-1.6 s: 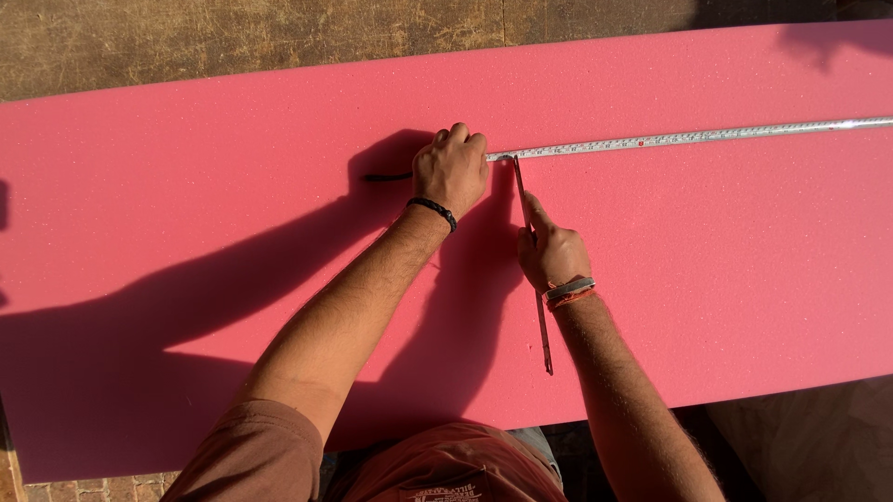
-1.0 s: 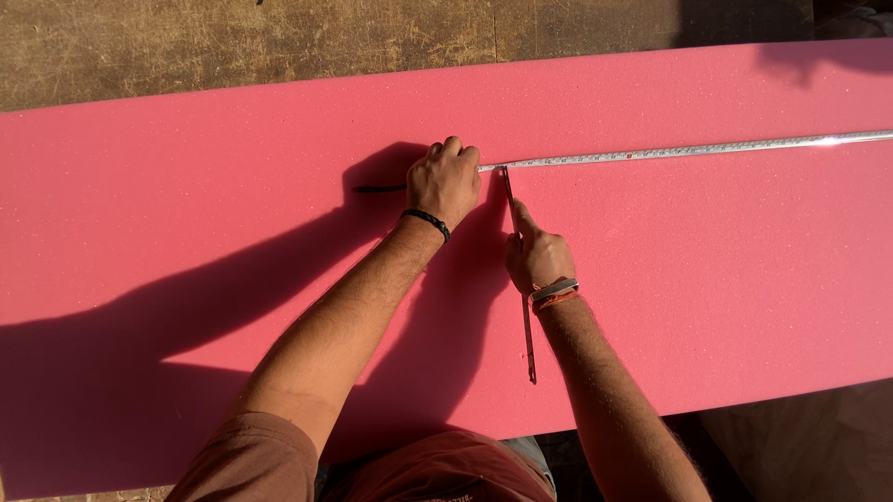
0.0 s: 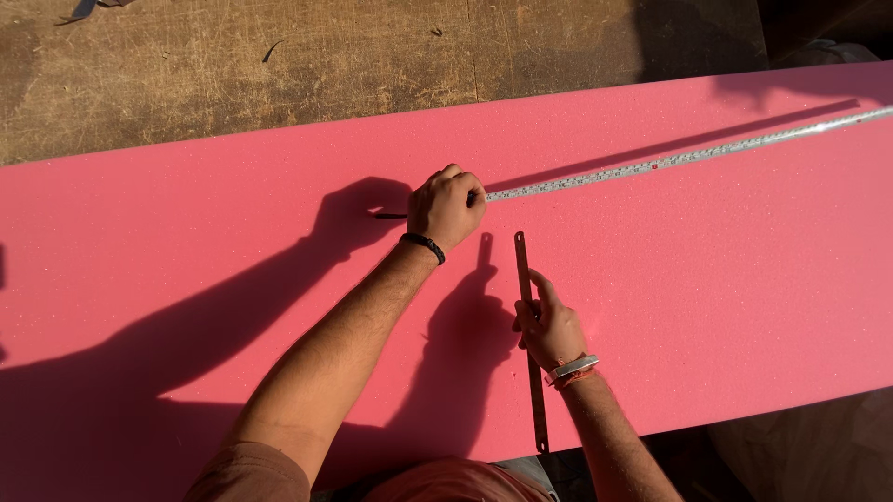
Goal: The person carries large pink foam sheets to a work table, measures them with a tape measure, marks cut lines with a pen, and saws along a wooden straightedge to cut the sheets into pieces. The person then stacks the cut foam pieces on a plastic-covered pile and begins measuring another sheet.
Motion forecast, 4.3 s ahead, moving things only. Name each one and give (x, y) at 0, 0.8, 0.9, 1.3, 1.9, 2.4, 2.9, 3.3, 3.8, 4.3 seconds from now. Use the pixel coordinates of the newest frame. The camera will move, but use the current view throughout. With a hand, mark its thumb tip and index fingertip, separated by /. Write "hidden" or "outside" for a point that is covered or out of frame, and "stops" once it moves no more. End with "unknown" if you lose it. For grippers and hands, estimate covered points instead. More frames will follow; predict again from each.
blue tape measure with white tape: (635, 169) (348, 240) (377, 231) (416, 224) (411, 223) (312, 226) (269, 231) (265, 232) (256, 240) (248, 283)
hacksaw blade: (532, 343) (498, 263) (515, 262) (540, 208) (526, 206) (557, 204) (365, 294) (316, 321) (340, 297) (374, 278)
left hand: (475, 194)/(472, 197) (273, 273)/(282, 278) (293, 253)/(300, 260) (331, 235)/(334, 236) (332, 235)/(331, 235) (96, 269)/(93, 261) (65, 256)/(68, 254) (82, 252)/(90, 250) (64, 262)/(70, 264) (27, 333)/(35, 328)
right hand: (516, 299)/(525, 262) (473, 237)/(477, 231) (495, 234)/(496, 229) (521, 210)/(523, 206) (506, 212)/(516, 212) (530, 188)/(541, 189) (341, 270)/(348, 273) (290, 290)/(299, 292) (324, 264)/(325, 264) (364, 249)/(363, 249)

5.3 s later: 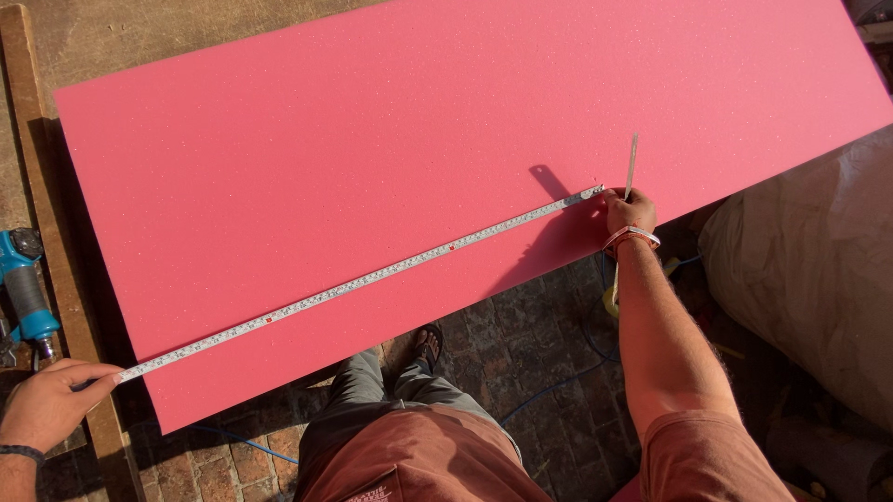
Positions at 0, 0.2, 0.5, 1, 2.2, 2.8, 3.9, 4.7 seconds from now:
blue tape measure with white tape: (356, 284) (354, 283) (355, 279) (340, 274) (326, 272) (390, 259) (61, 348) outside
hacksaw blade: (625, 212) (627, 205) (624, 196) (494, 233) (486, 232) (560, 219) (231, 302) (332, 316)
long wooden straightedge: (67, 272) (67, 272) (67, 272) (67, 272) (67, 272) (67, 272) (67, 272) (37, 276)
left hand: (121, 375)/(121, 374) (114, 374)/(113, 374) (116, 371)/(114, 371) (158, 343)/(164, 341) (201, 312)/(207, 312) (210, 326)/(213, 321) (99, 339)/(49, 334) (155, 422)/(128, 407)
right hand: (607, 192)/(609, 194) (609, 189)/(609, 193) (606, 186)/(615, 191) (469, 223)/(475, 225) (492, 197)/(479, 201) (563, 187)/(559, 180) (220, 310)/(224, 306) (318, 327)/(312, 330)

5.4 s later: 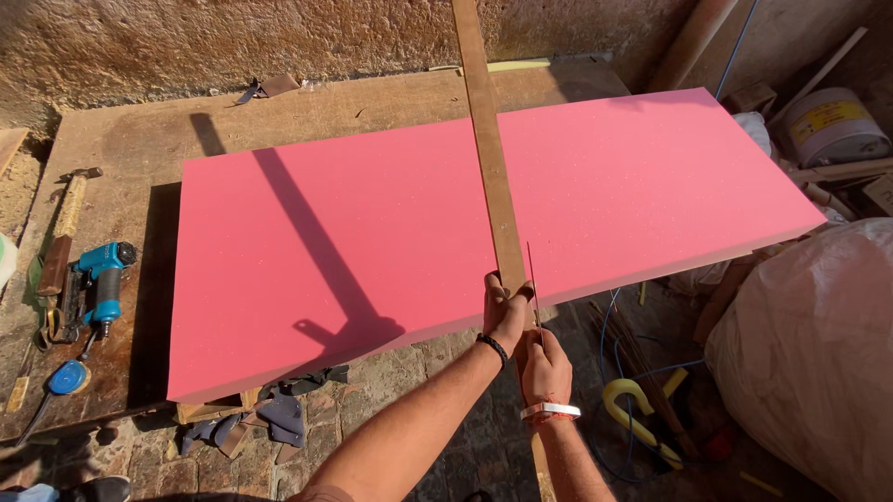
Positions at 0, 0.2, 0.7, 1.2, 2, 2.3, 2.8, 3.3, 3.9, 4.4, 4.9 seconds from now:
hacksaw blade: (536, 314) (555, 328) (562, 316) (546, 289) (535, 293) (537, 297) (549, 297) (550, 295) (541, 300) (542, 299) (558, 212)
long wooden straightedge: (500, 209) (513, 224) (518, 219) (501, 211) (495, 213) (495, 214) (503, 250) (499, 241) (488, 219) (486, 223) (487, 260)
left hand: (529, 282)/(505, 272) (512, 287)/(504, 288) (526, 231)/(506, 203) (520, 234)/(497, 198) (515, 231)/(495, 194) (520, 229)/(498, 191) (519, 234)/(496, 200) (517, 235)/(496, 198) (515, 234)/(494, 197) (516, 234)/(495, 197) (499, 233)/(479, 187)
right hand: (537, 342)/(532, 332) (558, 343)/(552, 343) (562, 322)/(570, 327) (548, 306)/(543, 298) (539, 308)/(537, 298) (540, 311)/(537, 301) (549, 313)/(541, 300) (551, 308)/(544, 296) (547, 313)/(545, 301) (547, 311)/(545, 299) (563, 245)/(562, 237)

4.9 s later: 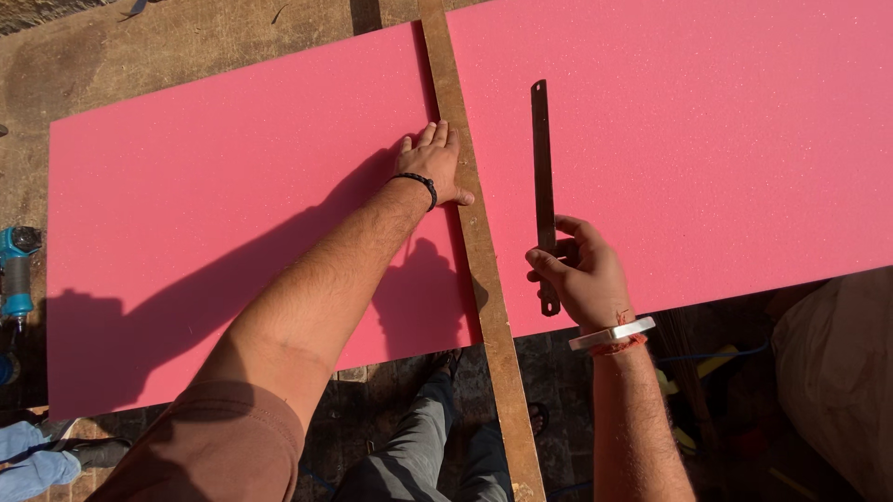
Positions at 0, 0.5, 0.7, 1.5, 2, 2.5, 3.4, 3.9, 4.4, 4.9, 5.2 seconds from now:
hacksaw blade: (544, 198) (481, 168) (477, 98) (453, 58) (483, 195) (526, 398) (464, 67) (455, 59) (493, 243) (544, 457) (533, 302)
long wooden straightedge: (474, 223) (472, 201) (476, 209) (476, 209) (476, 209) (476, 209) (476, 209) (476, 209) (476, 209) (476, 209) (477, 218)
left hand: (471, 205)/(451, 128) (474, 214)/(456, 133) (475, 217)/(459, 140) (476, 217)/(458, 165) (467, 203)/(453, 121) (472, 198)/(449, 152) (476, 217)/(460, 161) (476, 215)/(460, 133) (468, 202)/(454, 114) (474, 201)/(452, 155) (480, 287)/(461, 240)
right hand: (538, 259)/(547, 237) (508, 224)/(519, 185) (498, 149)/(503, 116) (459, 90)/(462, 58) (491, 234)/(490, 199) (542, 469)/(542, 428) (477, 118)/(477, 81) (463, 92)/(461, 57) (501, 283)/(501, 245) outside/(568, 498) (544, 393)/(543, 386)

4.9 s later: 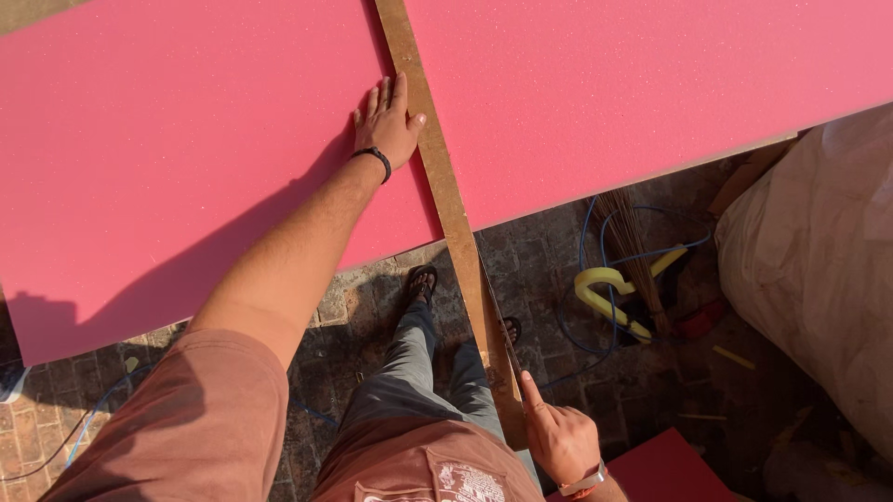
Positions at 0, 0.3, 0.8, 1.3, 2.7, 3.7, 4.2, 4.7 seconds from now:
hacksaw blade: (508, 342) (490, 209) (612, 129) (445, 135) (409, 26) outside outside outside
long wooden straightedge: (438, 167) (438, 151) (523, 78) (620, 14) stops
left hand: (425, 113)/(399, 65) (439, 198)/(417, 154) (431, 216)/(417, 160) (388, 119)/(424, 114) (378, 66)/(393, 78) (370, 30)/outside (390, 36)/outside (397, 5)/outside
right hand: (529, 406)/(529, 369) (505, 290)/(505, 285) (611, 201)/(613, 207) (509, 215)/(503, 227) (443, 79)/(450, 81) outside (419, 14)/outside (440, 48)/(433, 7)

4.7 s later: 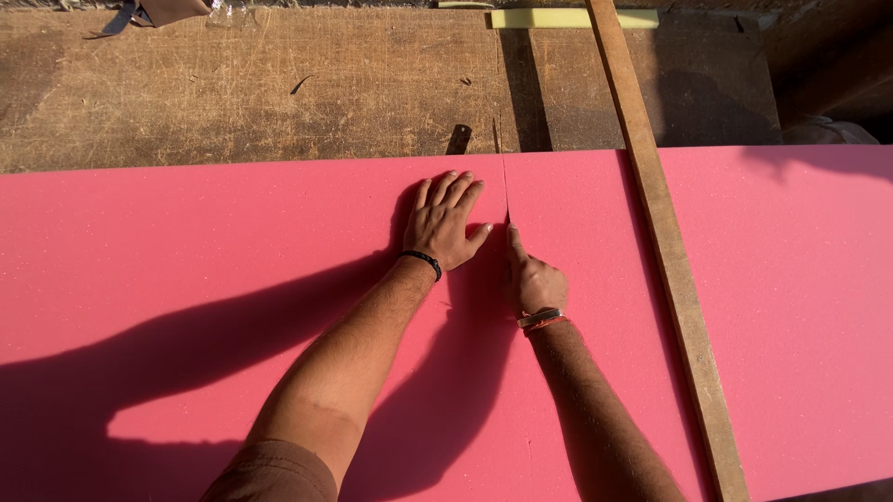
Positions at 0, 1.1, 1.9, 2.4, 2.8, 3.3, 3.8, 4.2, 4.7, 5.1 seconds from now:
hacksaw blade: (508, 212) (527, 313) (510, 191) (508, 208) (513, 280) (510, 281) (518, 441) outside (552, 357) (538, 210)
left hand: (488, 226)/(477, 178) (478, 249)/(489, 240) (469, 275)/(458, 239) (469, 278)/(463, 235) (473, 253)/(463, 219) (486, 393)/(463, 347) (489, 371)/(471, 320) (486, 372)/(467, 324) (472, 354)/(451, 303) (490, 230)/(472, 177)
right hand: (512, 262)/(516, 225) (538, 392)/(551, 352) (513, 243)/(525, 210) (513, 260)/(516, 222) (517, 321)/(519, 287) (512, 317)/(513, 282) (520, 496)/(526, 462) outside (584, 448)/(567, 436) (539, 284)/(545, 267)

